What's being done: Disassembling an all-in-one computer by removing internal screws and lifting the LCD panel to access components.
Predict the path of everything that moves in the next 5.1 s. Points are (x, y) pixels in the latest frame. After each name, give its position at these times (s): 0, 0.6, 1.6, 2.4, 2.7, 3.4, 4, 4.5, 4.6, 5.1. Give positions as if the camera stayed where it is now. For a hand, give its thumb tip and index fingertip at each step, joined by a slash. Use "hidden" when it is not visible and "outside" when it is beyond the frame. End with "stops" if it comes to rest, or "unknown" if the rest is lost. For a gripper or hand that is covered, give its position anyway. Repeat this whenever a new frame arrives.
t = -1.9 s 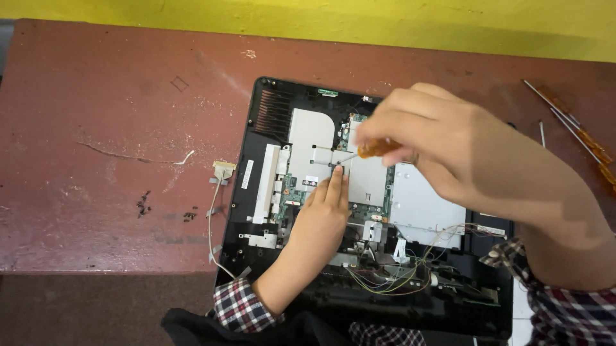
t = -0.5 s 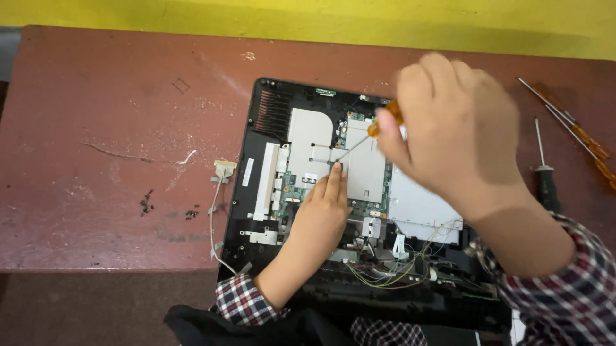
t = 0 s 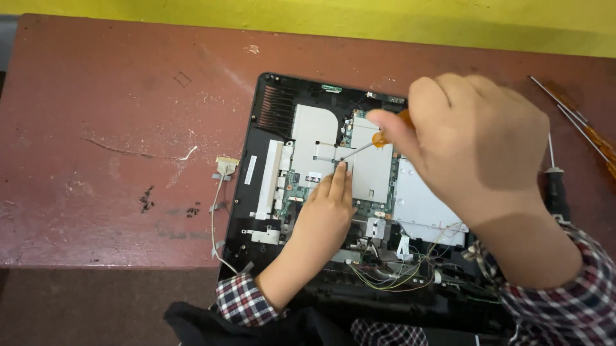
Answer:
orange-handled screwdriver: (377, 140) (381, 136) (383, 132) (402, 133) (435, 141) (538, 234) (551, 263) (571, 280) (603, 301) outside
grey display cable with beige connector: (214, 207) (214, 207) (214, 207) (214, 207) (214, 207) (214, 207) (236, 240) (332, 279) (354, 266) (394, 300)
open black all-in-one computer chassis: (372, 205) (372, 205) (372, 205) (372, 205) (372, 205) (372, 205) (383, 203) (385, 210) stops
left hand: (349, 206)/(348, 172) (354, 211)/(349, 173) (356, 211)/(350, 172) (359, 214)/(352, 175) (365, 207)/(355, 172) (342, 247)/(331, 200) (243, 261)/(233, 238) (296, 270)/(311, 255) (303, 267)/(309, 243) (371, 324)/(365, 297)
right hand: (378, 112)/(434, 117) (366, 120)/(419, 116) (386, 127)/(388, 120) (382, 112)/(480, 150) (488, 132)/(489, 119) (537, 295)/(559, 278) (521, 287)/(527, 284) (543, 299)/(545, 296) (566, 319)/(561, 312) outside

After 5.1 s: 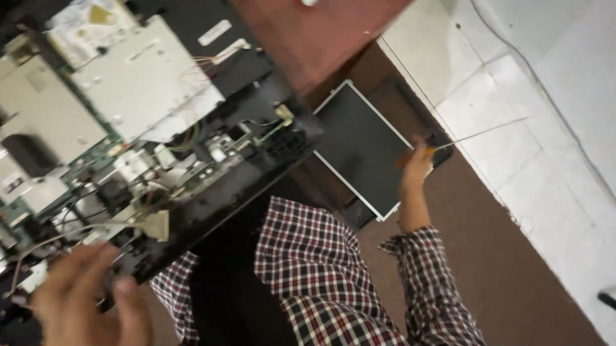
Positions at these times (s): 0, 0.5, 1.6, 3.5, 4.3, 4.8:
orange-handled screwdriver: (452, 144) (394, 207) (424, 210) hidden outside outside
LCD panel with silver frame: (364, 149) (363, 149) (379, 154) outside outside outside
left hand: (128, 278)/(118, 256) outside/(366, 332) (384, 337)/(388, 303) outside outside outside
right hand: (422, 145)/(411, 139) (388, 207)/(393, 206) (404, 210)/(414, 214) outside outside outside

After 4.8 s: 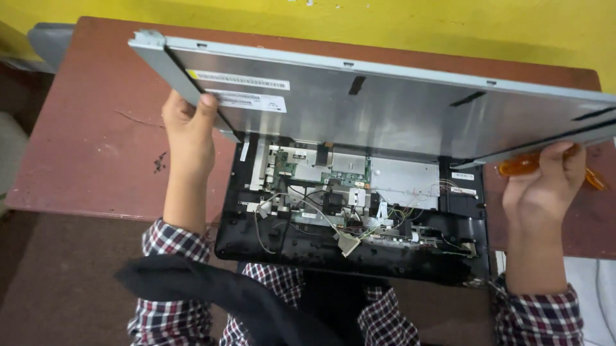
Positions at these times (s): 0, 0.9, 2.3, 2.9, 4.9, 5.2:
orange-handled screwdriver: (520, 165) (528, 195) (501, 192) stops
LCD panel with silver frame: (380, 111) (380, 118) (362, 125) (341, 145) (374, 114) (365, 120)
thin multicolored wire bundle with white plugs: (416, 199) (416, 199) (609, 191) outside (406, 170) (406, 170)
left hand: (209, 94)/(210, 77) (226, 97)/(220, 84) (224, 88)/(216, 66) (188, 111)/(190, 118) (229, 112)/(232, 107) (229, 114)/(230, 100)
right hand: (560, 140)/(564, 121) (524, 212)/(533, 195) outside outside (345, 245)/(348, 231) (332, 228)/(335, 224)

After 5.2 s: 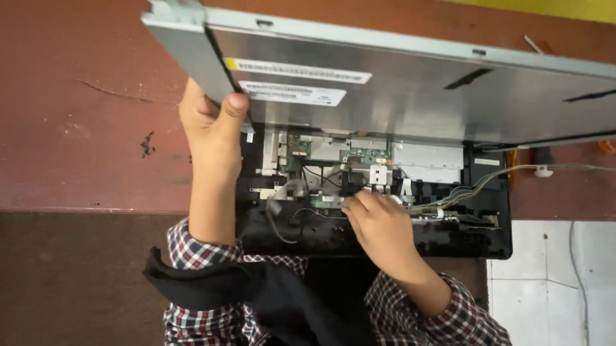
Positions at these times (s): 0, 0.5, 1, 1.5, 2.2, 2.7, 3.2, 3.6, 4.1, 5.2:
LCD panel with silver frame: (414, 91) (420, 76) (437, 76) (432, 69) (428, 59) (432, 43) (429, 41) (426, 44) (424, 50) (422, 52)
grey display cable with beige connector: (322, 187) (367, 179) (363, 143) (323, 132) (274, 107) (393, 193) (397, 184) (395, 180) (395, 185) (400, 183)
left hand: (238, 88)/(233, 68) (239, 68)/(206, 33) (242, 97)/(242, 89) (263, 91)/(269, 105) (260, 84)/(269, 100) (239, 85)/(209, 76) (239, 73)/(201, 62) (238, 75)/(198, 59) (235, 79)/(202, 66) (237, 83)/(203, 68)
right hand: (348, 209)/(350, 205) (350, 167)/(347, 168) (341, 135)/(346, 127) (383, 142)/(378, 122) (262, 109)/(268, 78) (345, 116)/(335, 118) (331, 118)/(338, 122) (329, 125)/(341, 127) (338, 124)/(335, 120) (344, 123)/(358, 131)

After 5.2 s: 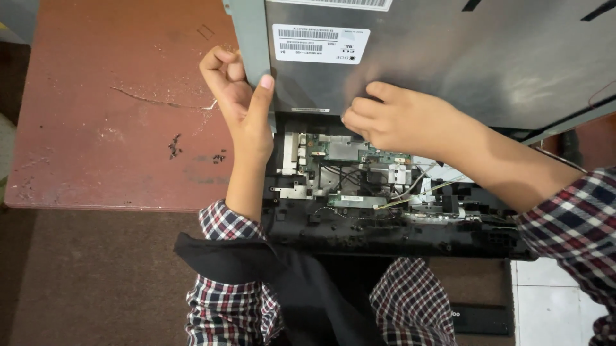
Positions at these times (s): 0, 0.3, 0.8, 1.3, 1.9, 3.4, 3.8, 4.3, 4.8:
LCD panel with silver frame: (448, 40) (443, 46) (449, 44) (446, 42) (445, 35) (434, 106) (397, 216) (464, 79) (431, 100)
grey display cable with beige connector: (424, 175) (425, 180) (422, 179) (420, 183) (347, 216) stops
left hand: (267, 77)/(236, 64) (269, 78)/(238, 64) (270, 75)/(243, 62) (270, 74)/(243, 61) (267, 68)/(249, 39) (216, 152)/(230, 97) (232, 217)/(236, 197) (248, 143)/(240, 81) (264, 137)/(256, 112)
right hand: (366, 116)/(380, 125) (363, 111)/(368, 117) (357, 114)/(362, 115) (359, 110)/(357, 118) (373, 76)/(358, 88) outside (563, 239)/(530, 207) outside outside

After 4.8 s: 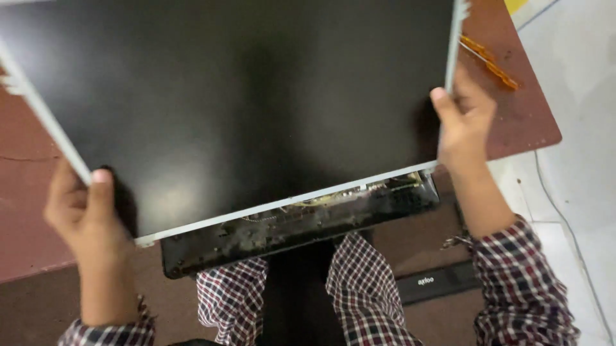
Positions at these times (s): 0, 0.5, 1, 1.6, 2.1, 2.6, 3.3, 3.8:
LCD panel with silver frame: (255, 96) (275, 116) (281, 116) (287, 112) (284, 115) (284, 118) (284, 124) (282, 118)
left hand: (102, 169)/(95, 147) (150, 164)/(142, 150) (159, 161)/(152, 166) (173, 155)/(156, 170) (172, 158)/(151, 177) (180, 156)/(145, 174) (178, 154)/(144, 139) (182, 152)/(150, 125)
right hand: (435, 89)/(444, 56) (412, 102)/(412, 78) (401, 104)/(399, 92) (414, 100)/(410, 88) (414, 102)/(410, 90) (414, 102)/(402, 97) (408, 97)/(419, 74) (390, 111)/(392, 85)

